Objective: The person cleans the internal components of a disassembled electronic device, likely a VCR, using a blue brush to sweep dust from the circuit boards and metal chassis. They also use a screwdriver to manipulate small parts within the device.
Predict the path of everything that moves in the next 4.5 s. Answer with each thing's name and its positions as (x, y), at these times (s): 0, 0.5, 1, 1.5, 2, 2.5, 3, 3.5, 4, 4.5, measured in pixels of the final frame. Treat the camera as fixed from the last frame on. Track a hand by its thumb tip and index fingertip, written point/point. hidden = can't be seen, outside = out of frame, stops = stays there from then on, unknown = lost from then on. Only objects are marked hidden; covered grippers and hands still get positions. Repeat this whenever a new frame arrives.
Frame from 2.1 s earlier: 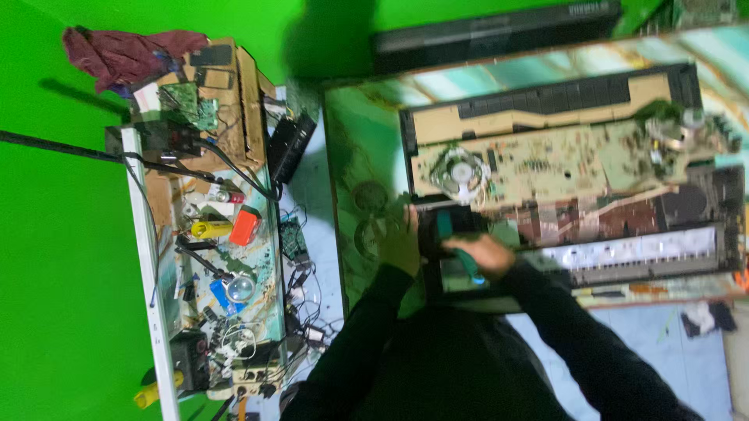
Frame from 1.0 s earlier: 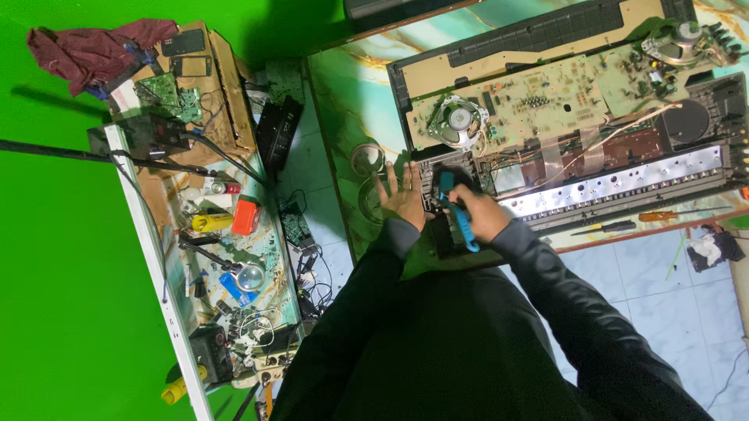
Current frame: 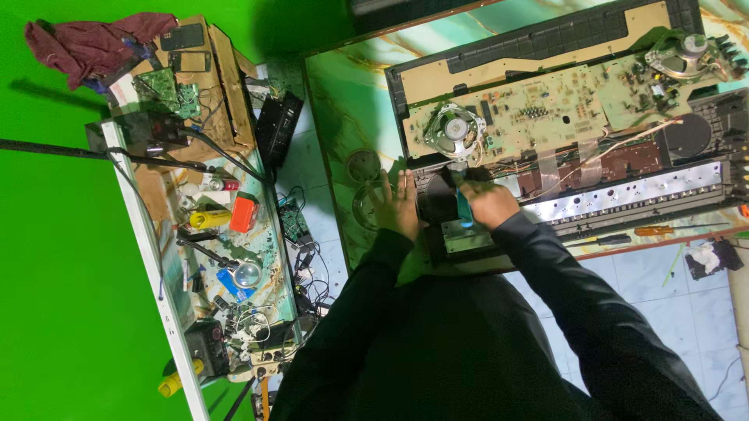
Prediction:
blue cleaning brush: (462, 198) (454, 203) (452, 209) (455, 209) (455, 200) (451, 210) (448, 199) (460, 186) (449, 187) (463, 201)
left hand: (426, 221)/(406, 173) (427, 225)/(407, 171) (424, 225)/(406, 171) (424, 226)/(404, 172) (425, 225)/(406, 172) (425, 224)/(406, 172) (428, 224)/(411, 186) stops
right hand: (471, 194)/(459, 177) (461, 202)/(449, 191) (453, 202)/(447, 194) (456, 203)/(450, 196) (449, 187)/(451, 183) (457, 200)/(446, 192) (451, 211)/(435, 184) (447, 184)/(440, 175) (440, 184)/(429, 176) (452, 194)/(442, 187)

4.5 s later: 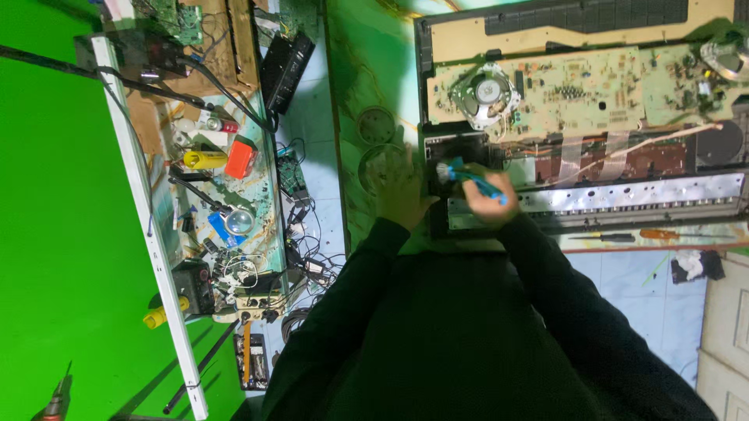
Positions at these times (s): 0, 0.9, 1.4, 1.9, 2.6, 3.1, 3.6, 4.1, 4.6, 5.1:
blue cleaning brush: (474, 181) (482, 168) (486, 160) (473, 162) (482, 160) (487, 161) (464, 181) (470, 166) (457, 163) (449, 175)
left hand: (436, 201)/(418, 159) (433, 213)/(422, 172) (436, 214)/(423, 171) (430, 213)/(420, 174) (432, 210)/(419, 171) (429, 211)/(419, 177) (431, 210)/(420, 178) (430, 209)/(420, 178) (425, 205)/(412, 184) (427, 208)/(413, 191)
right hand: (463, 172)/(453, 162) (473, 166)/(456, 180) (475, 157)/(463, 170) (467, 159)/(450, 163) (469, 157)/(450, 160) (471, 162)/(452, 173) (459, 190)/(445, 178) (465, 175)/(459, 176) (459, 170)/(448, 162) (447, 181)/(436, 169)

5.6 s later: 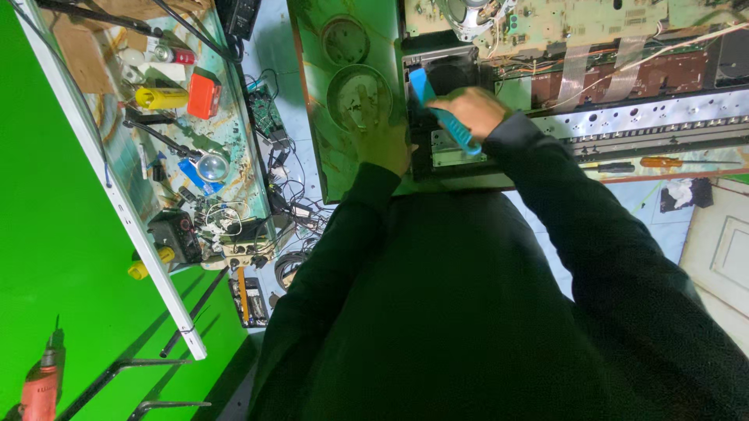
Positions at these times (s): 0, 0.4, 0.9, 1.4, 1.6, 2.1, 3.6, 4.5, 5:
blue cleaning brush: (444, 113) (440, 116) (449, 116) (450, 114) (440, 119) (440, 124) (463, 139) (472, 142) (472, 149)
left hand: (416, 147)/(403, 115) (417, 148)/(406, 117) (420, 147)/(407, 116) (419, 150)/(407, 124) (419, 150)/(407, 117) (422, 151)/(411, 116) (426, 103)/(424, 103) (415, 107)/(418, 103) (415, 117)/(419, 112)
right hand: (442, 121)/(431, 103) (449, 122)/(442, 112) (458, 136)/(464, 126) (449, 122)/(459, 118) (445, 126)/(443, 114) (446, 132)/(458, 130) (472, 136)/(459, 122) (441, 97)/(446, 98) (431, 104)/(433, 96)

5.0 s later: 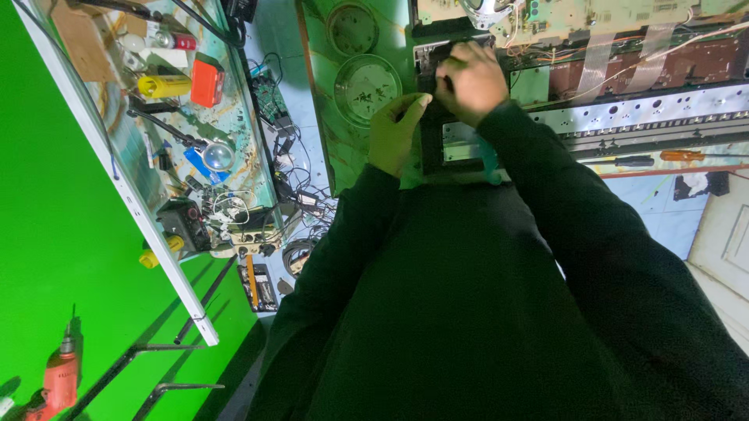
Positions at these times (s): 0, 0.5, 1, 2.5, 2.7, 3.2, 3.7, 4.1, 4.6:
blue cleaning brush: (485, 134) (490, 100) (493, 94) (515, 95) (490, 113) (489, 123) (495, 98) (494, 90) (464, 110)
left hand: (424, 102)/(428, 97) (419, 152)/(424, 131) (421, 127)/(436, 94) (422, 132)/(417, 55) (422, 129)/(418, 52) (422, 130)/(419, 55) (422, 131)/(417, 58) (419, 129)/(416, 57) (418, 133)/(409, 60)
right hand: (442, 86)/(444, 78) (448, 148)/(439, 133) (468, 98)/(490, 55) (481, 101)/(493, 104) (462, 119)/(468, 119) (474, 116)/(480, 82) (470, 93)/(487, 94) (470, 104)/(479, 105) (453, 98)/(455, 79)

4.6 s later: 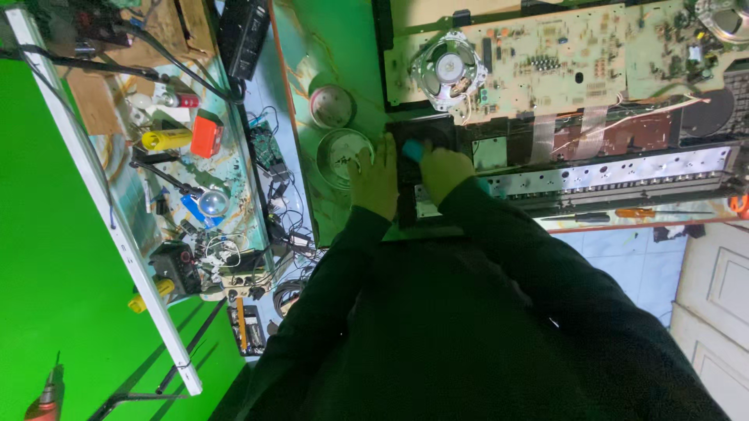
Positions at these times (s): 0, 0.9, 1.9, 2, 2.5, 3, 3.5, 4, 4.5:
blue cleaning brush: (440, 172) (462, 244) outside outside outside outside outside outside outside
left hand: (398, 193)/(387, 134) (413, 215)/(408, 185) outside outside outside outside outside outside outside
right hand: (429, 162)/(430, 145) (478, 264)/(469, 242) outside outside outside outside outside outside outside

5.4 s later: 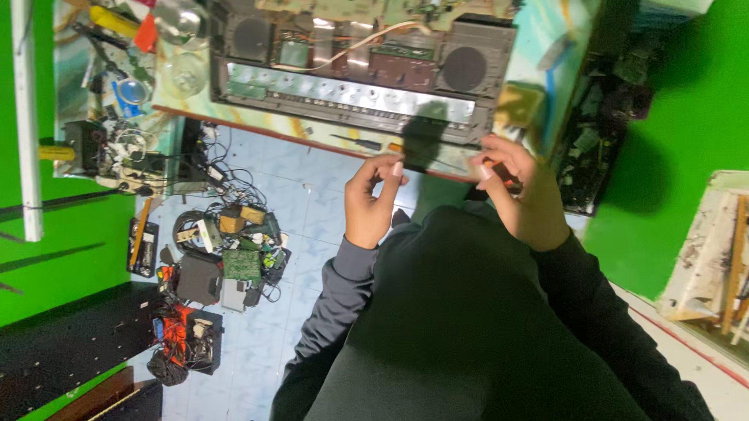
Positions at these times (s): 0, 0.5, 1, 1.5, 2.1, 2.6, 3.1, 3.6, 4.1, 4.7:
orange-handled screwdriver: (412, 153) (412, 153) (412, 153) (412, 153) hidden hidden (411, 100) (361, 94) (241, 118) (228, 110)
left hand: (398, 171)/(399, 161) (287, 235)/(291, 231) (274, 219)/(262, 202) (302, 119)/(300, 103) (390, 124)/(399, 113) (397, 133)/(405, 128) (382, 121)/(395, 100) (295, 129)/(298, 117) (186, 117)/(186, 113) (181, 93)/(190, 94)
right hand: (485, 171)/(486, 139) (376, 218)/(376, 211) (349, 180)/(346, 165) (387, 100)/(383, 88) (435, 127)/(441, 120) (431, 150)/(428, 133) (426, 123)/(427, 117) (318, 114)/(317, 113) (207, 122)/(206, 115) (190, 100)/(191, 91)

